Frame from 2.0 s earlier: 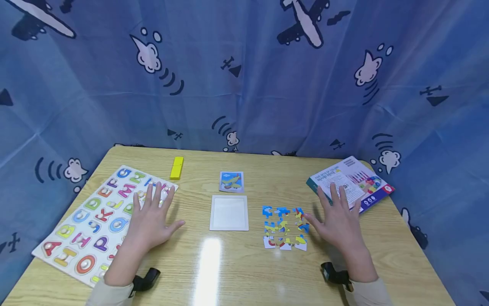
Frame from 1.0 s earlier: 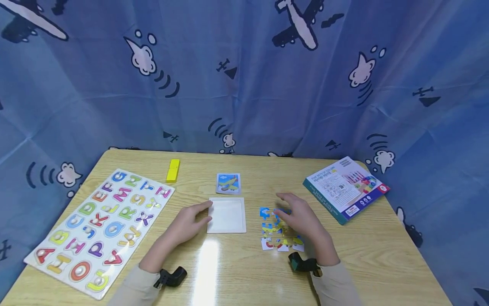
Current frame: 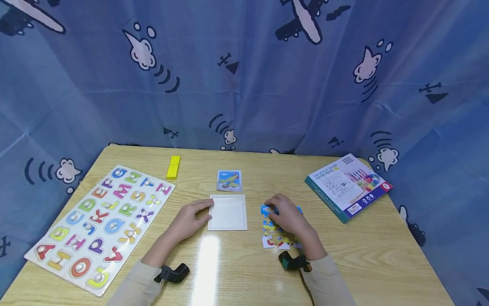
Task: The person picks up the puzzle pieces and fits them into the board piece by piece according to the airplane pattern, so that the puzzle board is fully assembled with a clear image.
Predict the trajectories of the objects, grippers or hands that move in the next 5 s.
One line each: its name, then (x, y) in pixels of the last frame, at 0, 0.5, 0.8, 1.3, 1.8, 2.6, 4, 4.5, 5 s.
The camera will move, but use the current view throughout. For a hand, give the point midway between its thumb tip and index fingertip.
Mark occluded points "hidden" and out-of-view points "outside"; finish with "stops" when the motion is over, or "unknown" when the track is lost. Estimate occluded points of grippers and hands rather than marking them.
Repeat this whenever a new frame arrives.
blue puzzle piece with cloud: (265, 210) (266, 209) (265, 208) (247, 204) (224, 201) (216, 202) stops
right hand: (274, 208) (274, 208) (274, 207) (256, 202) (234, 196) (226, 200) stops

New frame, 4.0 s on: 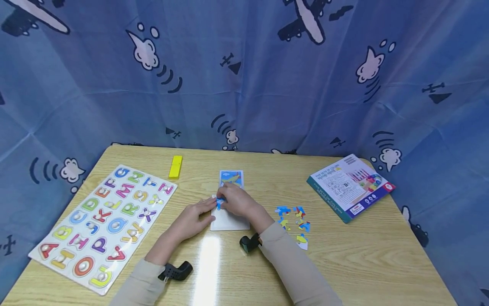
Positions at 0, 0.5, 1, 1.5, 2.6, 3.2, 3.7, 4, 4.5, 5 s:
blue sky puzzle piece: (283, 211) (283, 211) (283, 211) hidden (283, 210) (280, 207) (266, 204) (254, 201) (235, 196) (229, 201)
right hand: (228, 202) (228, 201) (230, 200) (268, 196) (291, 209) (288, 207) (274, 204) (262, 201) (242, 195) (238, 200)

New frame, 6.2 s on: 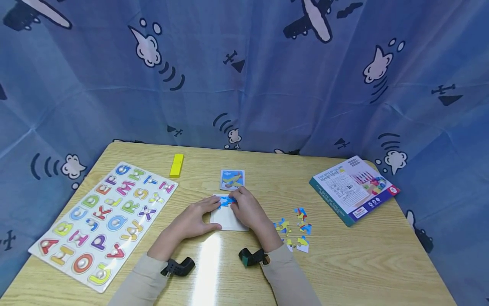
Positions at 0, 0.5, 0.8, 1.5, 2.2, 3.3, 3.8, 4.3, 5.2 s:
puzzle piece with red airplane tail: (301, 213) (301, 213) (301, 213) (301, 213) (301, 213) (301, 213) (300, 212) (300, 212) (281, 207)
right hand: (238, 200) (238, 200) (239, 198) (239, 199) (249, 196) (311, 206) (309, 210) (309, 210) (289, 205)

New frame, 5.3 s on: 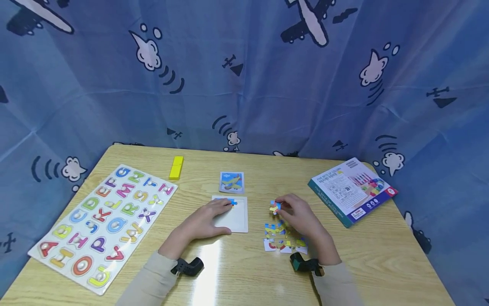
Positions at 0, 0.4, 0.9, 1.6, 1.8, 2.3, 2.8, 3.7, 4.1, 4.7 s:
puzzle piece with red airplane tail: (275, 207) (252, 204) (240, 202) stops
right hand: (283, 206) (260, 202) (250, 198) (247, 201) (247, 202) (247, 203) (247, 202) (262, 204) (277, 218) (279, 229)

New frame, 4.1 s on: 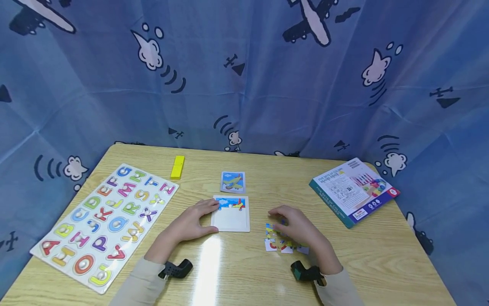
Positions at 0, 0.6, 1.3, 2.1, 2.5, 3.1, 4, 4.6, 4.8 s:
blue and yellow puzzle piece: (270, 228) (271, 228) (270, 226) (238, 217) (225, 214) (221, 212) stops
right hand: (278, 218) (280, 229) (279, 225) (248, 215) (234, 213) stops

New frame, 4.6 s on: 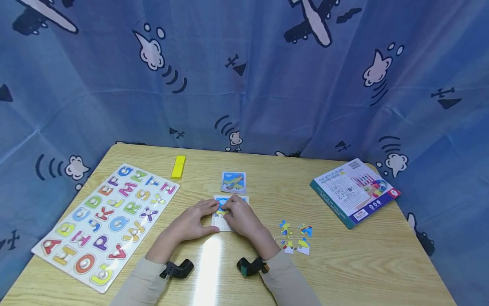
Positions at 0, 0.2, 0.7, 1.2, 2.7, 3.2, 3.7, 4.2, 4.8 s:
right hand: (232, 210) (232, 210) (232, 210) (232, 209) (232, 211) (233, 210) (233, 210) (241, 208) (285, 218)

